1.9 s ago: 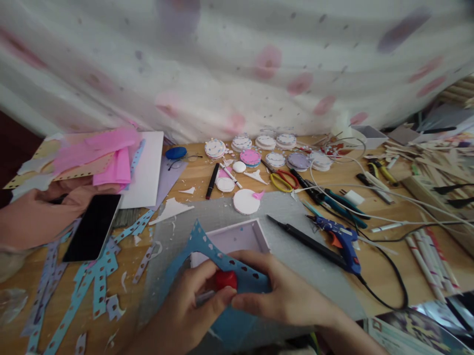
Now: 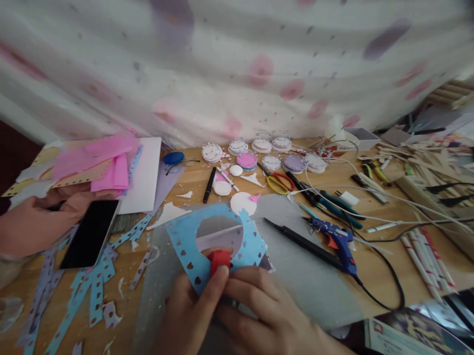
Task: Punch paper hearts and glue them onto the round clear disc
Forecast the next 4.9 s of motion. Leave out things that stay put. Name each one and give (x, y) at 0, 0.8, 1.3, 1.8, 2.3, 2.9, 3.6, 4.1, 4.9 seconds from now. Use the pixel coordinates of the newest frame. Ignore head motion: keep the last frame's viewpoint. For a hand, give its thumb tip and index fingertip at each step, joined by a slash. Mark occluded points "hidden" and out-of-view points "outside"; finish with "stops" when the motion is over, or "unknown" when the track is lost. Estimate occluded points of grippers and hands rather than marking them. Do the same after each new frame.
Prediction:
blue paper sheet with heart holes and round cutout: (216, 251) (234, 247) (233, 269) (235, 268) (235, 273) (251, 285) (251, 276) stops
red heart paper punch: (220, 262) (228, 259) (230, 279) (233, 273) (225, 262) (236, 279) (234, 279) (235, 271) (233, 280)
left hand: (215, 271)/(221, 259) (225, 269)/(231, 266) (227, 282)/(231, 293) (209, 254)/(219, 263) (212, 266)/(222, 262) (221, 276)/(232, 266) (236, 305)/(236, 258) (228, 264)/(235, 259) (210, 263)/(221, 268)
right hand: (229, 328)/(213, 313) (228, 270)/(228, 262) (225, 292)/(233, 301) (230, 276)/(233, 295) (232, 265)/(227, 255) (223, 293)/(218, 295) unknown

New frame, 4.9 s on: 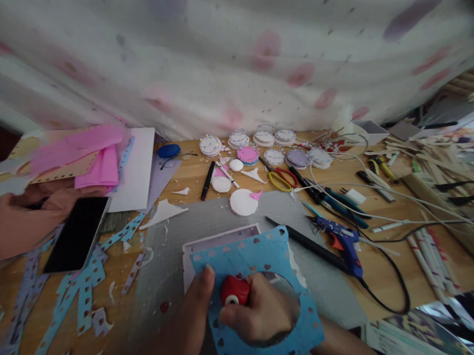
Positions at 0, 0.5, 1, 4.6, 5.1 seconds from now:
blue paper sheet with heart holes and round cutout: (254, 286) (256, 291) (271, 292) (205, 255) (209, 257)
red heart paper punch: (234, 292) (237, 294) (246, 269) (204, 249) (210, 251)
teal tweezers: (310, 209) (310, 209) (310, 209) (244, 235) (240, 234)
right hand: (209, 313)/(235, 310) (210, 313)/(240, 318) (232, 268)/(245, 273) (237, 243)/(234, 230) (238, 246)/(232, 228)

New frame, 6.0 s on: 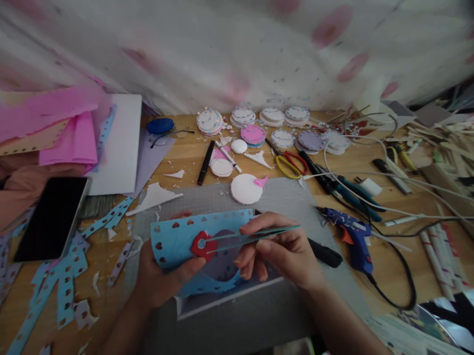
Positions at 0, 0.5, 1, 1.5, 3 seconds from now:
blue paper sheet with heart holes and round cutout: (201, 251) (203, 253) (208, 258) (212, 260) (211, 262)
red heart paper punch: (203, 246) (205, 249) (213, 254) (219, 259) (216, 256)
teal tweezers: (252, 236) (249, 242) (266, 249) (264, 245) (273, 245)
left hand: (203, 251)/(191, 221) (202, 249)/(191, 220) (209, 258)/(202, 238) (211, 264)/(209, 238) (207, 261)/(202, 237)
right hand: (257, 246)/(242, 233) (251, 254)/(248, 241) (247, 256)/(243, 250) (246, 250)/(244, 253) (256, 253)/(255, 250)

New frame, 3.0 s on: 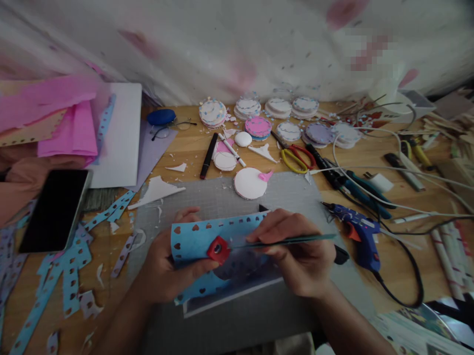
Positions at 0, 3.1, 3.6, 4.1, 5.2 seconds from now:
red heart paper punch: (218, 250) hidden hidden hidden (169, 235)
teal tweezers: (281, 242) (295, 256) (337, 258) (310, 262) (300, 245)
right hand: (263, 250)/(262, 247) (279, 250)/(280, 254) (331, 244)/(321, 247) (302, 252)/(292, 255) (282, 231)/(281, 246)

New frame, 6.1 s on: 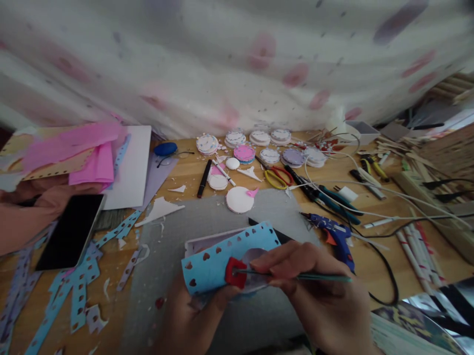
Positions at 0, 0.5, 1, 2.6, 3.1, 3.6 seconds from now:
blue paper sheet with heart holes and round cutout: (228, 258) (226, 257) (203, 273) (227, 254) (255, 259) (203, 267)
red heart paper punch: (236, 273) (233, 271) (202, 260) hidden hidden hidden
teal tweezers: (293, 275) (290, 268) (282, 196) (270, 213) stops
left hand: (236, 277)/(224, 265) (234, 274)/(219, 258) (198, 264)/(187, 254) (182, 284)/(156, 230) unknown
right hand: (265, 271)/(270, 284) (265, 267)/(270, 275) (279, 207)/(281, 211) (274, 267)/(268, 279) (255, 269)/(252, 280) (254, 267)/(253, 276)

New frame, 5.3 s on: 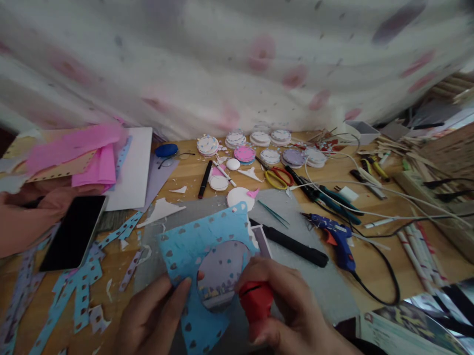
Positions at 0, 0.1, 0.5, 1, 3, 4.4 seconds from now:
blue paper sheet with heart holes and round cutout: hidden hidden hidden (233, 265) (242, 258) (230, 263)
red heart paper punch: (256, 306) (253, 306) (248, 292) (242, 283) (238, 288) (241, 261)
right hand: (253, 347)/(238, 297) (249, 349)/(236, 299) (242, 322)/(235, 293) (240, 297)/(228, 287) (235, 310)/(233, 281) (235, 279)/(228, 258)

